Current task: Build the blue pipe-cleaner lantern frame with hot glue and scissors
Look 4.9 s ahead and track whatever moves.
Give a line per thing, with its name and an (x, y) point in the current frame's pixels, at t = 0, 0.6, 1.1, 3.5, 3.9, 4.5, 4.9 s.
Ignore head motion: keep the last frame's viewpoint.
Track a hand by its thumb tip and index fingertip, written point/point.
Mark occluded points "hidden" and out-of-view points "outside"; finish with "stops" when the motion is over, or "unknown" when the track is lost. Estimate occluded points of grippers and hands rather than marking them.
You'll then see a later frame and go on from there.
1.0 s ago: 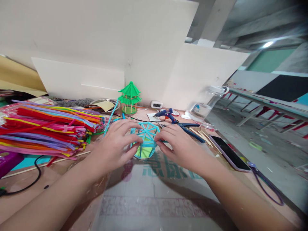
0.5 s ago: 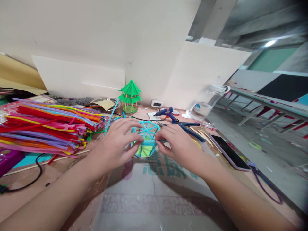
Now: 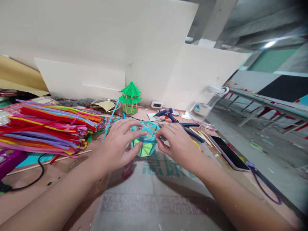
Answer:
blue pipe-cleaner lantern frame with green base: (145, 138) (146, 137) hidden (145, 130) stops
scissors with red and yellow handles: (196, 144) (196, 144) (196, 144) (177, 140) (181, 137) (180, 152) (177, 156)
light blue pipe cleaner: hidden (167, 125) (167, 123) (176, 129) (163, 113) (160, 121) (166, 129)
left hand: (141, 142)/(147, 136) (146, 148)/(137, 119) unknown
right hand: (160, 136)/(158, 141) (174, 125)/(174, 129) (173, 126)/(173, 130) (181, 146)/(175, 134) (182, 140)/(177, 130) (170, 156)/(168, 144) (181, 166)/(161, 148)

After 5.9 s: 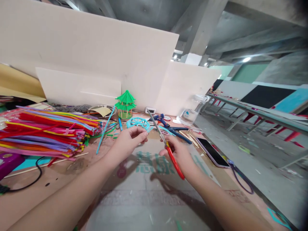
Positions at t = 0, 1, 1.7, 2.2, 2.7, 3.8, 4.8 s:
blue pipe-cleaner lantern frame with green base: (138, 126) (138, 126) (132, 135) (126, 136) (126, 137) (124, 139) (124, 138)
dark blue hot glue gun: (159, 119) (159, 119) (164, 111) (150, 136) (150, 148) (146, 154) (146, 153)
short light blue pipe-cleaner piece: (148, 131) hidden hidden (118, 121) (119, 125) (122, 126) (122, 125)
left hand: (150, 132)/(145, 136) (130, 125)/(126, 129) (127, 131)/(126, 131) (122, 126)/(119, 128) (118, 129)/(119, 130) stops
right hand: (158, 148)/(160, 142) (167, 129)/(167, 122) (160, 119)/(160, 123) (160, 142)/(160, 145) (156, 155)/(157, 160) (149, 161)/(157, 164) (149, 159)/(158, 163)

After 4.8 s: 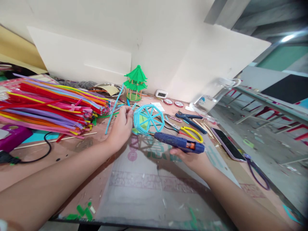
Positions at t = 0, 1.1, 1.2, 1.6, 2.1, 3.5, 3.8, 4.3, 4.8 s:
blue pipe-cleaner lantern frame with green base: (148, 120) (144, 118) (143, 118) (142, 117) (142, 117) (142, 117) (142, 117) (142, 117) (140, 117)
dark blue hot glue gun: (180, 143) (190, 133) (188, 134) (183, 139) (183, 139) (182, 139) (182, 139) (182, 139) (192, 131)
short light blue pipe-cleaner piece: (134, 107) (130, 105) (128, 105) (128, 104) (128, 103) (128, 103) (128, 103) (127, 103) (126, 105)
left hand: (131, 110)/(132, 113) (128, 109)/(129, 111) (127, 108)/(128, 110) (126, 107)/(128, 110) (126, 107)/(127, 109) (126, 106)/(127, 109) (126, 107)/(127, 109) (126, 107)/(126, 109) (127, 109)/(127, 111)
right hand: (165, 147)/(174, 151) (178, 138)/(172, 139) (177, 139)/(172, 141) (171, 143)/(176, 144) (171, 141)/(173, 138) (169, 141)/(173, 142) (169, 140)/(173, 142) (170, 140)/(172, 141) (181, 133)/(178, 142)

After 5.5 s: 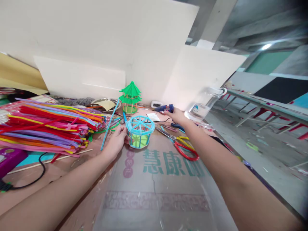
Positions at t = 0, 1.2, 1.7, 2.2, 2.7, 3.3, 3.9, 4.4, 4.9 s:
blue pipe-cleaner lantern frame with green base: (140, 132) (141, 138) (142, 136) (142, 136) (142, 135) (143, 135) (149, 136) (147, 137) (147, 137)
left hand: (132, 127)/(128, 131) (141, 133)/(140, 132) (135, 137)/(138, 132) (139, 138)/(139, 135) (138, 136)/(139, 134) (136, 136)/(137, 135) (150, 133)/(150, 131) (145, 141)/(147, 136) (143, 137)/(144, 137)
right hand: (164, 111)/(166, 112) (146, 128)/(143, 130) (154, 130)/(150, 133) (150, 134)/(145, 135) (149, 135)/(146, 136) (168, 127)/(167, 130) (155, 139)/(152, 139) (153, 140)/(153, 148) (153, 143)/(154, 150)

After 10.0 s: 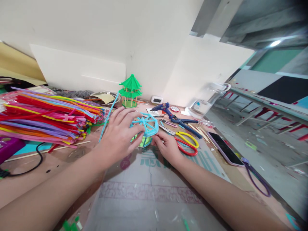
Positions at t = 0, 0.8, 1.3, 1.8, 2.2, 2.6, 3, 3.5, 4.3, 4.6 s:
left hand: (141, 132)/(143, 131) (139, 134)/(145, 128) (141, 132)/(143, 130) (141, 132)/(143, 129) (141, 131)/(143, 131) (141, 130)/(141, 132) (140, 134)/(146, 129) (141, 133)/(147, 131) (141, 134)/(145, 131) (139, 132)/(132, 107)
right hand: (152, 135)/(153, 143) (152, 135)/(153, 144) (152, 135)/(153, 143) (152, 135)/(153, 143) (152, 135)/(152, 144) (152, 136)/(152, 143) (152, 135)/(152, 143) (152, 135)/(152, 143) (153, 135)/(153, 143) (159, 128)/(155, 129)

